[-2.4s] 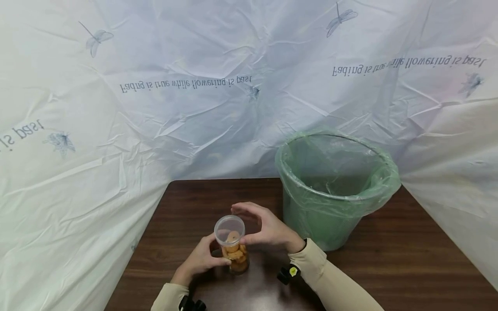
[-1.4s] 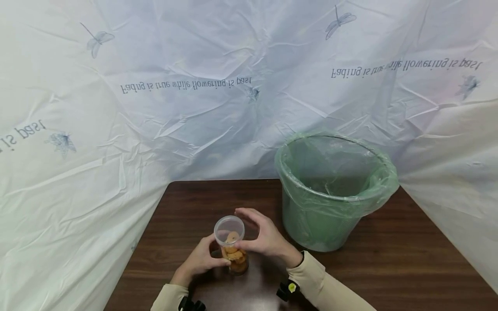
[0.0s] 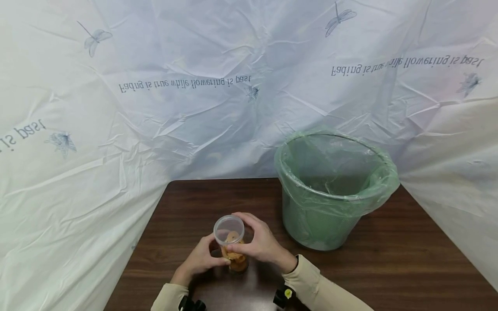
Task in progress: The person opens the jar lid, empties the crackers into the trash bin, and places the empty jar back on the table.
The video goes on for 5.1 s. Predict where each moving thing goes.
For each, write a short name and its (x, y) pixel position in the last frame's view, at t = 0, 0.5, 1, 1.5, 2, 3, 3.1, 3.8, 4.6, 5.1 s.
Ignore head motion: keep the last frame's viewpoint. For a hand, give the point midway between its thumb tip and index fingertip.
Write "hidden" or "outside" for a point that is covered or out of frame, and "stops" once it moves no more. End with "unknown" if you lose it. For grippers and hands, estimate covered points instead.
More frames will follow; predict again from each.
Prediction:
clear round plastic jar lid: (229, 229) (229, 228) (231, 220) (235, 217) (241, 213) (254, 214) (255, 214) (255, 217) (258, 217) (260, 220)
right hand: (230, 233) (231, 231) (232, 221) (236, 218) (242, 215) (256, 216) (257, 217) (258, 220) (260, 220) (262, 222)

